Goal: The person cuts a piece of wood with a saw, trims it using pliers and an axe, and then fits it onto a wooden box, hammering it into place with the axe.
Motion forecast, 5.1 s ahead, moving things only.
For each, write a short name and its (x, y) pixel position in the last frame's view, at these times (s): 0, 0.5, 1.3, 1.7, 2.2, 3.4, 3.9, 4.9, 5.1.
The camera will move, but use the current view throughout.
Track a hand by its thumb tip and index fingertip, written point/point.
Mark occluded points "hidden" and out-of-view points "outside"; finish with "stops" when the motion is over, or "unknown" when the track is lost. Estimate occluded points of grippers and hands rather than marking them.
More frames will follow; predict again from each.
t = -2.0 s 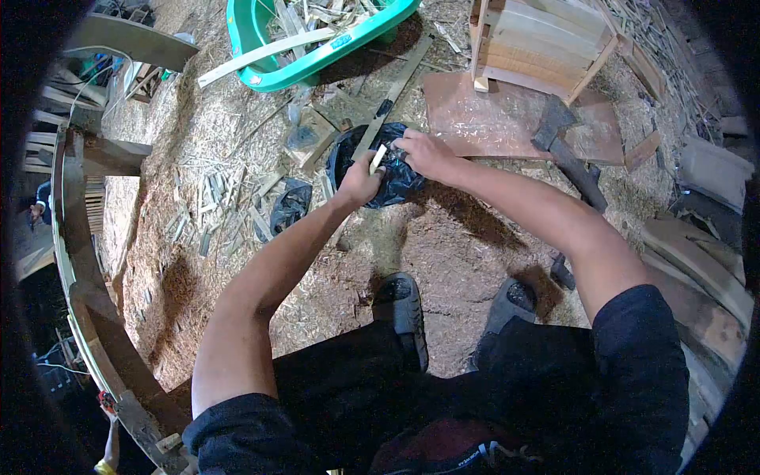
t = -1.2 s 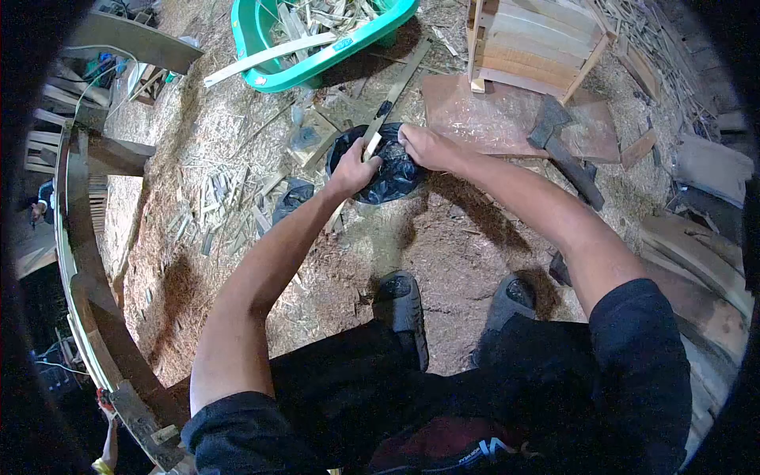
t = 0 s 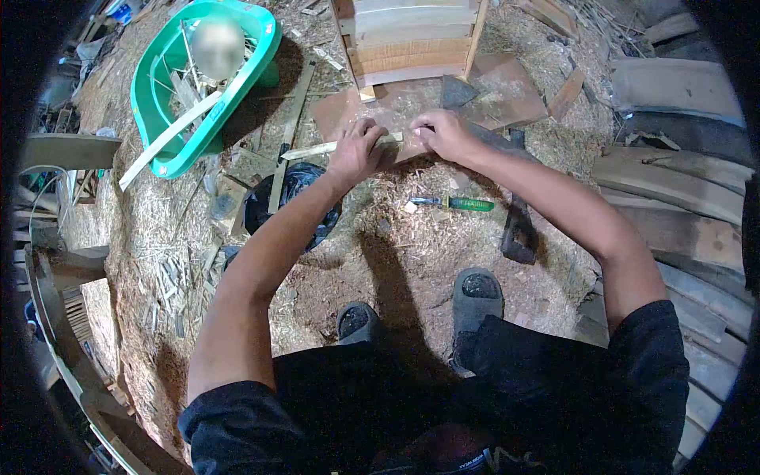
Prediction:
axe with dark handle: (473, 123) (473, 123) (473, 123) (473, 123) (461, 119) (419, 111) (418, 112) stops
left hand: (383, 149)/(385, 131) (382, 150)/(385, 136) (389, 145)/(386, 135) (393, 144)/(388, 135) (401, 140)/(394, 136) (398, 142)/(392, 136) (399, 143)/(391, 137) (389, 145)/(384, 136) (388, 145)/(385, 136)
right hand: (420, 132)/(415, 128) (403, 131)/(399, 122) (399, 133)/(399, 128) (402, 133)/(402, 125) (455, 132)/(471, 116) (422, 135)/(430, 125) stops

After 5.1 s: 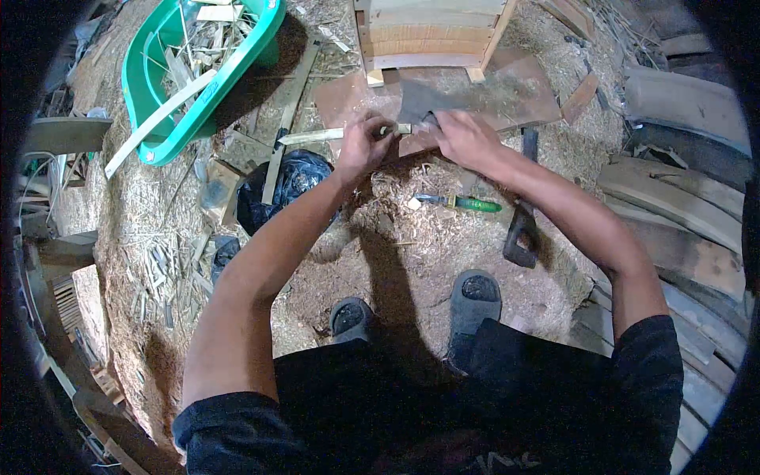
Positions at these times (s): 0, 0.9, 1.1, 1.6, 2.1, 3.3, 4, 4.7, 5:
axe with dark handle: (429, 103) (429, 91) (438, 103) (445, 106) (451, 90) (435, 108) stops
left hand: (396, 136)/(392, 127) (395, 134)/(395, 125) (393, 145)/(403, 125) (400, 152)/(411, 127) stops
right hand: (431, 129)/(439, 122) (431, 118)/(438, 111) (438, 128)/(447, 120) (439, 133)/(450, 126) (444, 118)/(454, 116) (440, 135)/(445, 127) stops

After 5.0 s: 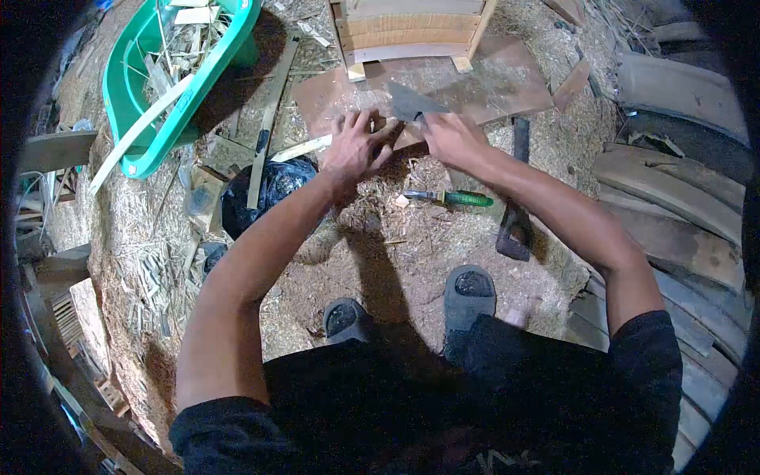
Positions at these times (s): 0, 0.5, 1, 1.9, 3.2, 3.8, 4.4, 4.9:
pale wooden slat: (324, 141) (323, 142) (322, 145) (364, 109) outside outside outside outside
axe with dark handle: (414, 103) (423, 97) (469, 149) (468, 221) stops
left hand: (388, 149)/(398, 120) (386, 150)/(397, 122) (382, 131)/(380, 118) (366, 88)/(368, 72) outside (298, 15)/outside (395, 5)/outside (405, 49)/outside
right hand: (423, 128)/(430, 123) (428, 121)/(431, 117) (438, 113)/(448, 109) (411, 112)/(405, 115) (547, 18)/(537, 20) outside/(502, 3) outside/(439, 0) outside

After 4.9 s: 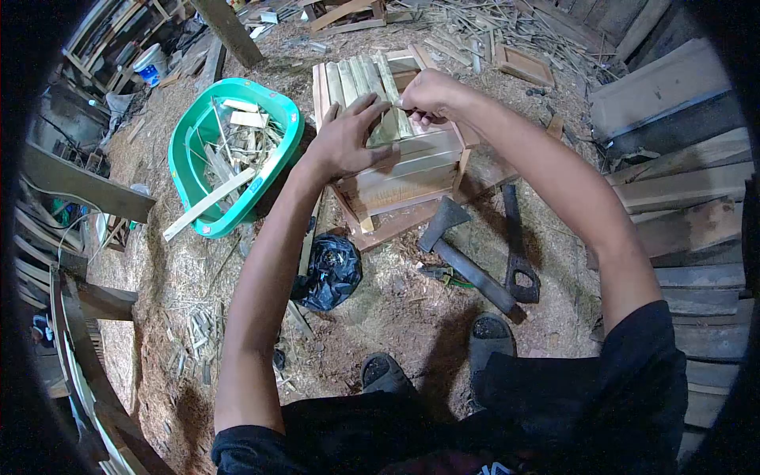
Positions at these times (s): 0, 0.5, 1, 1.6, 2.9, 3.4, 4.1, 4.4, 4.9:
right hand: (400, 105)/(402, 112) (398, 109)/(400, 111) (398, 108)/(401, 114) (399, 109)/(393, 98) (398, 108)/(392, 105) (397, 108)/(393, 106) (396, 109)/(392, 108) (400, 107)/(399, 107) (403, 106)/(406, 115)

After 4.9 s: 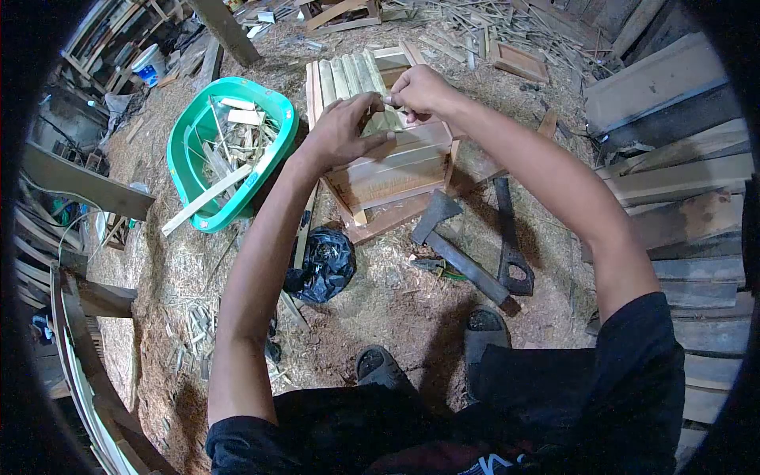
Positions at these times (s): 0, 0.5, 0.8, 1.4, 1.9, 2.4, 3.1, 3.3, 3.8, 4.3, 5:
axe with dark handle: (449, 248) (449, 248) (449, 248) (449, 248) (449, 248) (449, 248) (447, 244) (451, 249) (449, 110) (434, 109) (432, 100)
left hand: (392, 138)/(378, 109) (392, 135)/(387, 104) (387, 132)/(383, 103) (392, 135)/(389, 103) (388, 133)/(384, 109) (386, 140)/(384, 108) (405, 240)/(414, 227) (389, 180)/(391, 160) (393, 140)/(395, 105) (394, 135)/(394, 108) (399, 129)/(386, 98)
right hand: (392, 100)/(395, 109) (389, 99)/(387, 95) (388, 99)/(384, 96) (390, 100)/(383, 100) (386, 98)/(382, 98) (414, 169)/(421, 175) (443, 263)/(448, 247) (457, 272)/(454, 244) (438, 137)/(445, 125) (430, 135)/(440, 115) (432, 122)/(437, 101)

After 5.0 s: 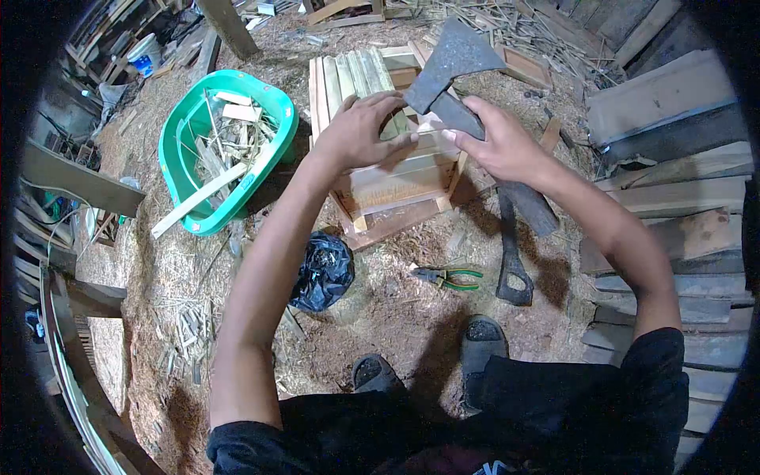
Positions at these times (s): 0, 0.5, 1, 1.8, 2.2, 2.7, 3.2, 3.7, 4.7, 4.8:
axe with dark handle: (455, 110) (458, 113) (454, 113) (445, 116) (443, 123) (445, 123) (447, 117) (445, 110) (455, 84) (441, 129)
left hand: (412, 137)/(399, 102) (414, 140)/(401, 104) (415, 139)/(396, 102) (416, 139)/(398, 98) (415, 141)/(398, 100) (413, 151)/(399, 103) (405, 157)/(396, 103) stops
right hand: (450, 133)/(454, 110) (452, 137)/(457, 116) (453, 136)/(457, 114) (449, 142)/(456, 122) (451, 147)/(454, 122) (449, 144)/(453, 122) (452, 136)/(457, 117) (452, 132)/(456, 110) (449, 108)/(456, 85) (448, 139)/(450, 116)

